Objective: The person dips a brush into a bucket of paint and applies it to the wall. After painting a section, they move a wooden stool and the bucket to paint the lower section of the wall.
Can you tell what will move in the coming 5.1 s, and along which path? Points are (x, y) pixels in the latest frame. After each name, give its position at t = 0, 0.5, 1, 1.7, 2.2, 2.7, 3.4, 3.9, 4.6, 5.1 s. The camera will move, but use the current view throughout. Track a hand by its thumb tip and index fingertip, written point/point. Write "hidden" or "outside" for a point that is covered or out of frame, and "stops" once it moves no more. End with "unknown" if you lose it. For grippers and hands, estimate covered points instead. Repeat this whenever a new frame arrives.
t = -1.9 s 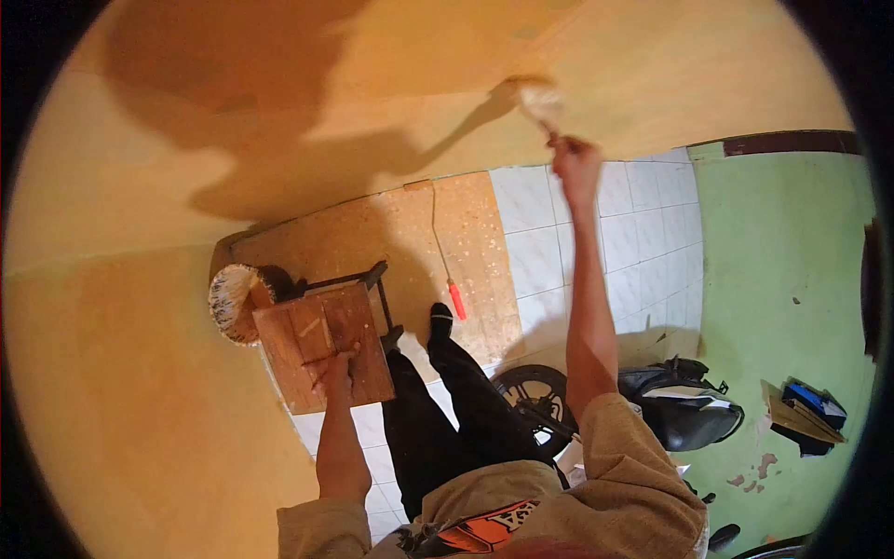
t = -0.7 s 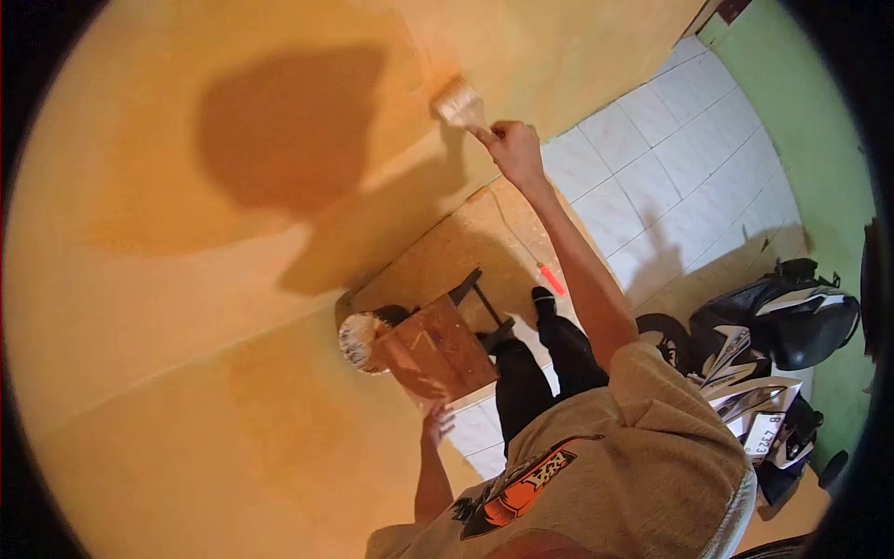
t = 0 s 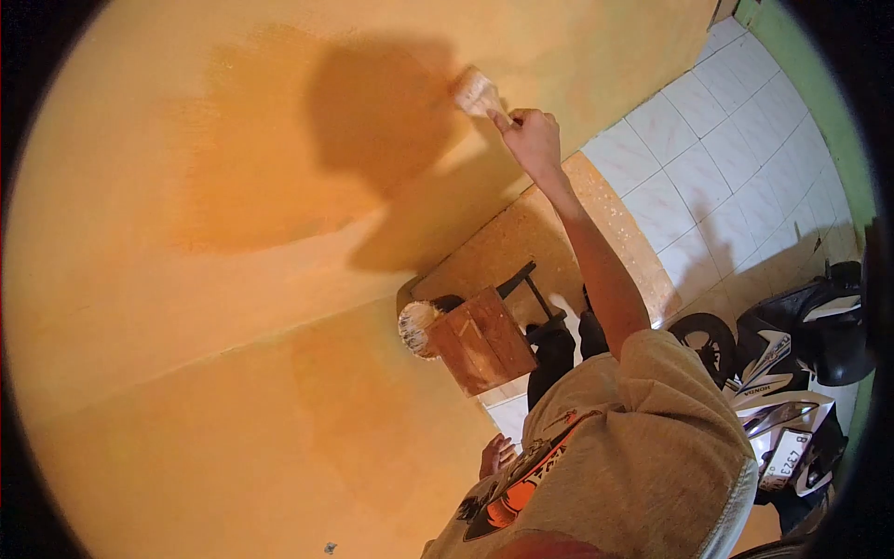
wide wooden paintbrush: (482, 98) (514, 138) (505, 149) (503, 156) (476, 134) (446, 88) (473, 82) (490, 86) (473, 45) (500, 83)
left hand: (499, 443)/(502, 435) (509, 422)/(516, 422) (514, 419)/(520, 420) (510, 422)/(516, 419) (522, 425)/(529, 422) (521, 423)/(529, 420) (521, 420)/(527, 419) (520, 426)/(527, 424) (515, 416)/(522, 413) (515, 410)/(521, 407)
right hand: (494, 118)/(520, 136) (519, 147)/(539, 161) (508, 157)/(529, 169) (508, 162)/(524, 174) (490, 151)/(505, 167) (472, 118)/(484, 140) (497, 105)/(515, 125) (512, 112)/(528, 130) (496, 79)/(508, 104) (511, 96)/(533, 114)

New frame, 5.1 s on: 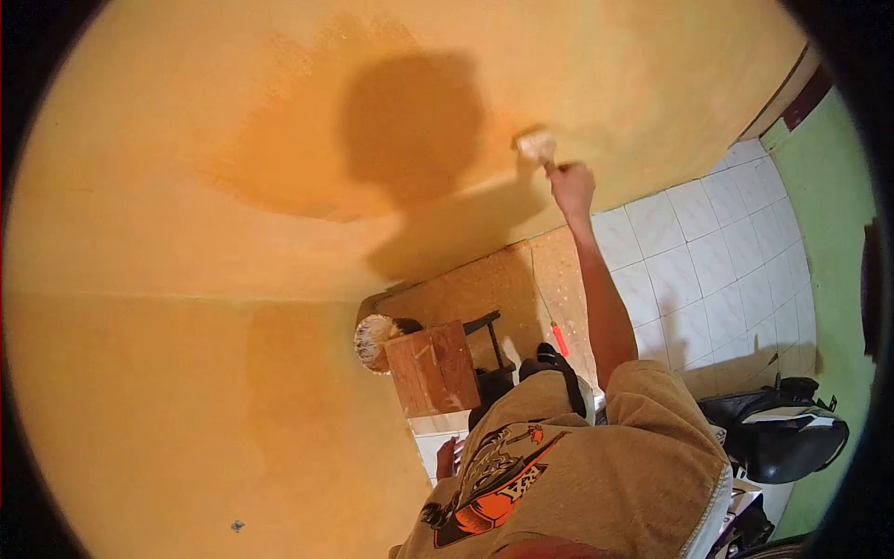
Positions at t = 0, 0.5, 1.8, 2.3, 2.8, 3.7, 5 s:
wide wooden paintbrush: (539, 148) (539, 160) (540, 149) (536, 162) (534, 195) (532, 172) (433, 364)
left hand: (454, 437)/(459, 436) (455, 425)/(460, 424) (458, 441)/(464, 440) (463, 459)/(472, 459) (457, 456)/(462, 455) (456, 450)/(462, 449) (449, 393)/(465, 390)
right hand: (544, 162)/(555, 183) (546, 173)/(556, 193) (552, 170)/(559, 193) (542, 186)/(549, 205) (538, 202)/(545, 218) (536, 195)/(542, 212) (455, 375)/(462, 383)

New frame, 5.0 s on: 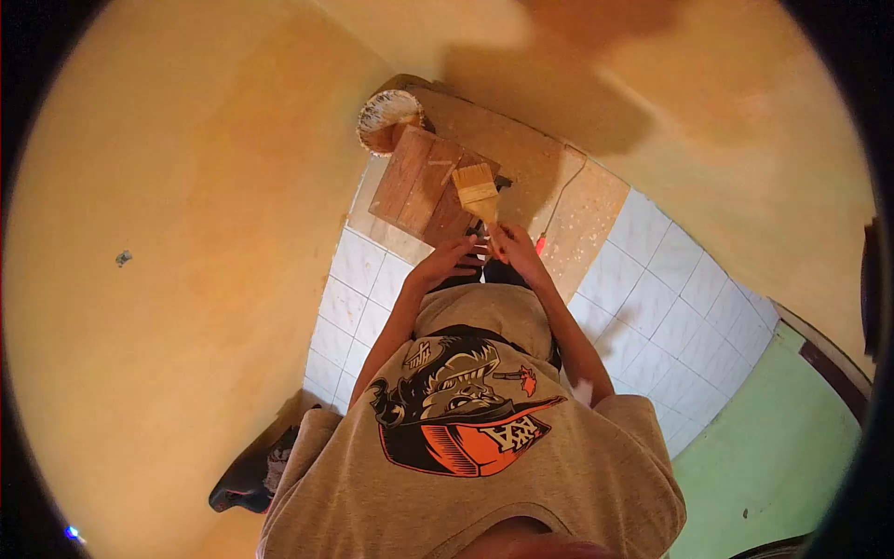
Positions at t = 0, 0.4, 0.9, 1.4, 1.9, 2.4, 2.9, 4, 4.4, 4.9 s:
wide wooden paintbrush: (479, 196) (479, 208) (474, 150) (462, 158) (426, 187) (383, 191) (382, 200) (544, 295) (534, 271) (497, 182)
wooden stool with dark legs: (430, 189) (430, 189) (430, 192) (437, 194) (400, 217) (371, 223) stops
paint-stained bucket: (390, 122) (390, 122) (390, 122) (390, 122) (390, 122) (390, 122) (390, 122) (393, 122) (393, 116) (418, 120)
left hand: (475, 239)/(484, 245) (423, 236)/(431, 238) (418, 221)/(413, 226) (418, 225)/(405, 225) (377, 249)/(368, 246) (352, 254)/(347, 252) (348, 256)/(345, 253) (394, 146)/(399, 149) (391, 141)/(393, 141) (427, 149)/(427, 151)
right hand: (494, 226)/(490, 237) (480, 245)/(479, 240) (487, 171)/(493, 164) (474, 171)/(474, 170) (434, 200)/(434, 195) (394, 198)/(397, 189) (392, 210)/(393, 203) (540, 306)/(539, 307) (528, 281)/(527, 283) (502, 196)/(506, 190)

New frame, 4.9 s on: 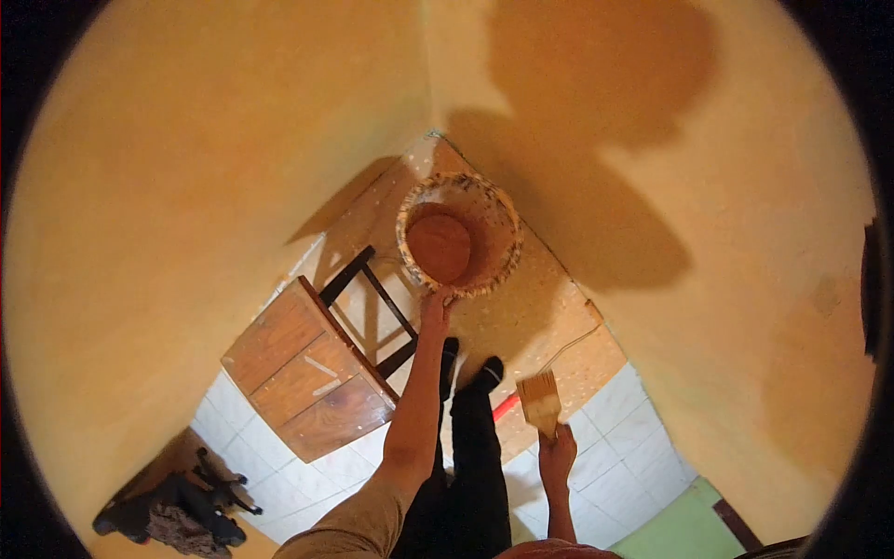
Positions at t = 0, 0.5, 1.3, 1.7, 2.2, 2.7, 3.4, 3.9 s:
wide wooden paintbrush: (542, 408) (517, 339) (547, 395) (557, 414) (568, 422) (556, 418) (537, 408) (507, 365)
paint-stained bucket: (457, 236) (511, 324) (576, 424) (572, 414) (561, 393) (543, 380) (535, 373) (496, 331)
left hand: (446, 285)/(444, 285) (482, 377)/(481, 366) (528, 456)/(530, 442) (533, 439)/(533, 427) (527, 420)/(527, 413) (509, 408)/(507, 402) (500, 401)/(500, 391) (476, 380)/(471, 370)
right hand: (543, 435)/(550, 427) (534, 372)/(538, 352) (533, 402)/(534, 399) (553, 432)/(559, 428) (567, 445)/(571, 439) (556, 441)/(561, 432) (542, 429)/(548, 416) (525, 389)/(526, 369)

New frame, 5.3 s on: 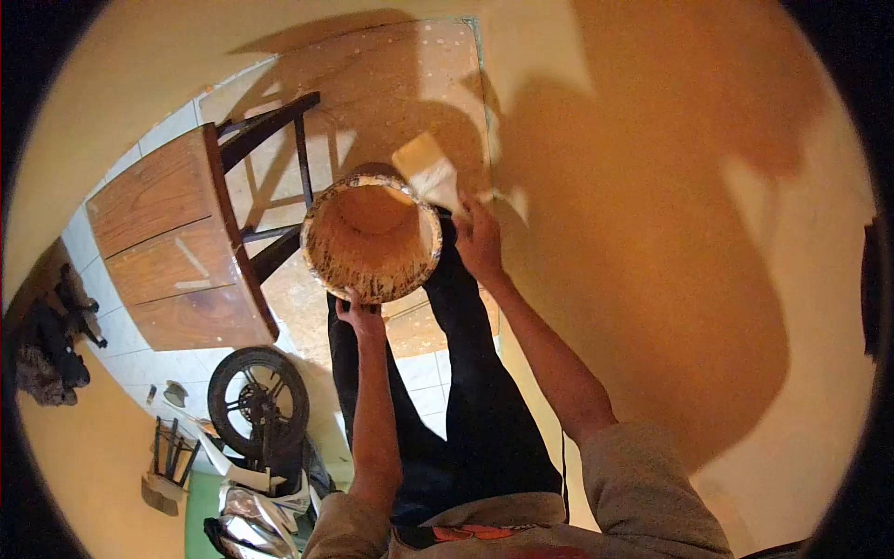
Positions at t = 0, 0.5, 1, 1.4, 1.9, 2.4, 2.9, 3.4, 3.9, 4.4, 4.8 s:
wide wooden paintbrush: (433, 176) (476, 46) (478, 68) (474, 60) (469, 50) (479, 94) (475, 35) (470, 38) (463, 33) (473, 33) (475, 122)
left hand: (355, 287)/(345, 291) (458, 301)/(451, 298) (466, 299)/(461, 295) (466, 293)/(460, 290) (464, 286)/(458, 282) (461, 283)/(455, 278) (452, 275)/(447, 270) (450, 267)/(445, 262) (449, 269)/(445, 261) (450, 265)/(446, 257) (461, 273)/(456, 268)
right hand: (459, 221)/(462, 195) (481, 55)/(486, 53) (471, 89)/(477, 87) (468, 35)/(474, 34) (453, 76)/(454, 69) (467, 108)/(470, 108) (456, 58)/(461, 46) (455, 58)/(463, 44) (449, 74)/(452, 65) (448, 63)/(452, 53) (452, 139)/(452, 135)

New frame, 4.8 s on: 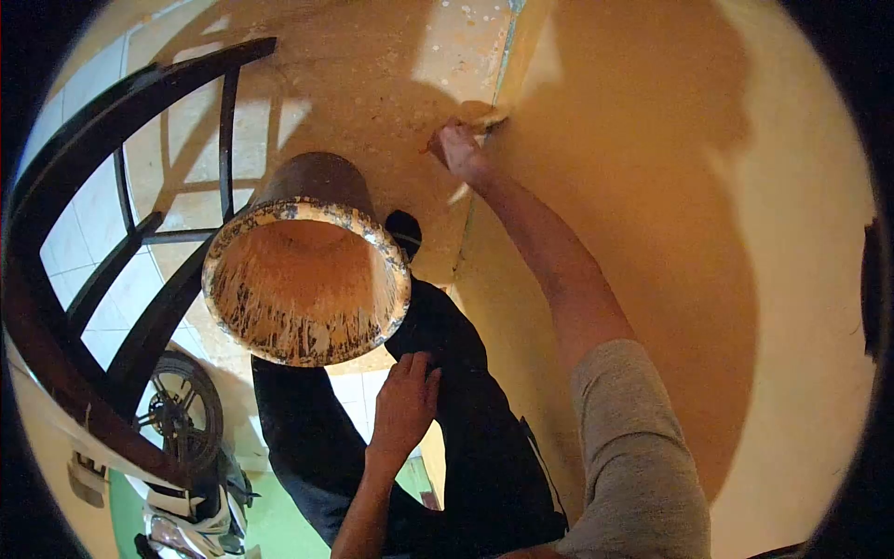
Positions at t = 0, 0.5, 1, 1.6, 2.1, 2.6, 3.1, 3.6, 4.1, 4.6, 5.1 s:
wide wooden paintbrush: (479, 127) (496, 86) (442, 174) (428, 229) (452, 210) (480, 190) (516, 78) (439, 221) (493, 106) (472, 134) (506, 99)
left hand: (437, 374)/(430, 361) (432, 375)/(424, 369) (428, 402)/(422, 393) (434, 397)/(429, 389) (437, 374)/(429, 368) (435, 367)/(426, 361) (437, 362)/(428, 356) (437, 365)/(429, 359) (440, 364)/(431, 359) (443, 359)/(436, 354) (441, 356)/(433, 352)
right hand: (442, 142)/(442, 137) (463, 120)/(469, 112) (429, 187)/(434, 184) (438, 240)/(441, 234) (474, 56)/(476, 59) (440, 211)/(446, 206) (483, 112)/(483, 108) (434, 245)/(435, 238) (471, 136)/(471, 133) (447, 158)/(451, 151) (467, 138)/(469, 128)

